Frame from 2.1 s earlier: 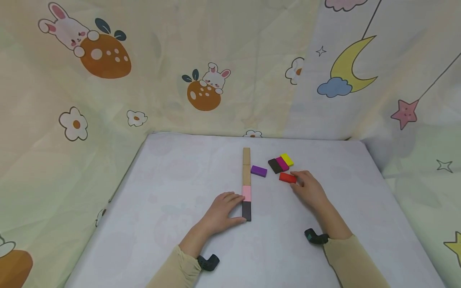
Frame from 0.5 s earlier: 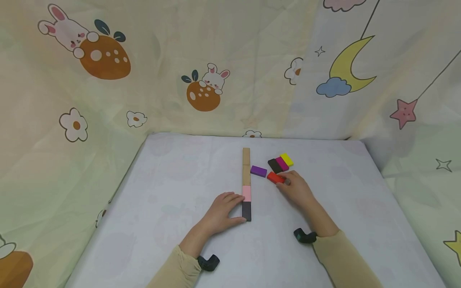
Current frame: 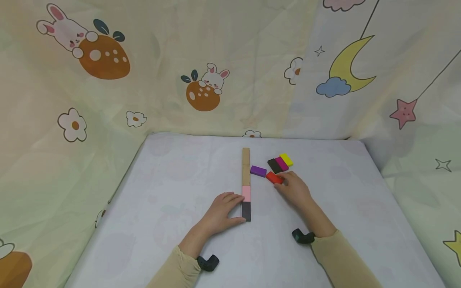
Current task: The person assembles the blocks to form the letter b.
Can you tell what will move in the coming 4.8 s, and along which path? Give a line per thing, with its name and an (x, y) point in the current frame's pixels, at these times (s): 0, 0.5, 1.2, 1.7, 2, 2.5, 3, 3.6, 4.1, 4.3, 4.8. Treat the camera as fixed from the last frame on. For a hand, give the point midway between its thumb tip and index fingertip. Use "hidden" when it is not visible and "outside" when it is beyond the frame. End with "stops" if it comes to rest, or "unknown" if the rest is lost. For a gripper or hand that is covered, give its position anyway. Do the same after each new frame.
right hand: (278, 182) (278, 182) (278, 182) (277, 182) (277, 182) (277, 182) (277, 181) (277, 180) (285, 174) stops

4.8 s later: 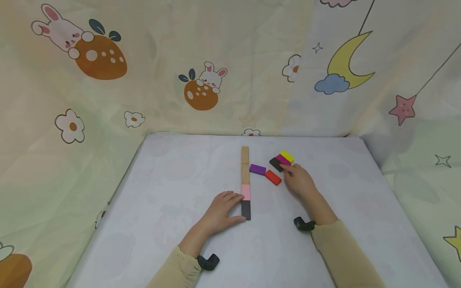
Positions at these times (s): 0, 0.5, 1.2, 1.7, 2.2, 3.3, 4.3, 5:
black block: (277, 164) (286, 170) (287, 174) (287, 176) (289, 176) (289, 182) (282, 193) (281, 194)
right hand: (286, 169) (295, 175) (292, 179) (291, 181) (291, 177) (289, 184) (283, 195) (282, 196)

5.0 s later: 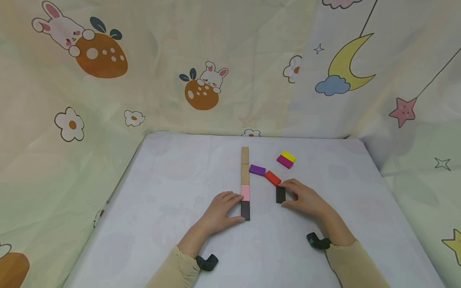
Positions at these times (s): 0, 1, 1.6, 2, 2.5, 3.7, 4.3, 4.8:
right hand: (282, 197) (282, 196) (281, 195) (287, 186) (292, 172) (293, 170) (290, 167) (289, 169)

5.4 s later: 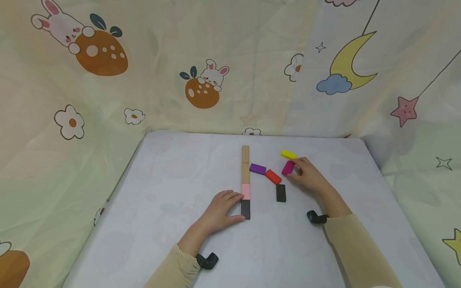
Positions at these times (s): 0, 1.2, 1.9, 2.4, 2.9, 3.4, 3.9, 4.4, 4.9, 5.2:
magenta block: (288, 168) (282, 197) (277, 208) (276, 210) stops
right hand: (291, 169) (285, 199) (279, 211) (278, 214) (277, 216) (277, 216) (278, 214) (295, 181) (300, 159) (298, 156)

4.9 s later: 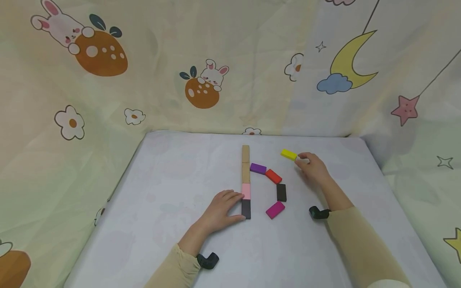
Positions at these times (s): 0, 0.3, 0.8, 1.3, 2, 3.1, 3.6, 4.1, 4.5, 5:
yellow block: (289, 154) (289, 154) (289, 154) (289, 156) (275, 178) (257, 212) stops
right hand: (300, 159) (299, 155) (296, 156) (295, 158) (281, 181) (262, 215) (264, 216) stops

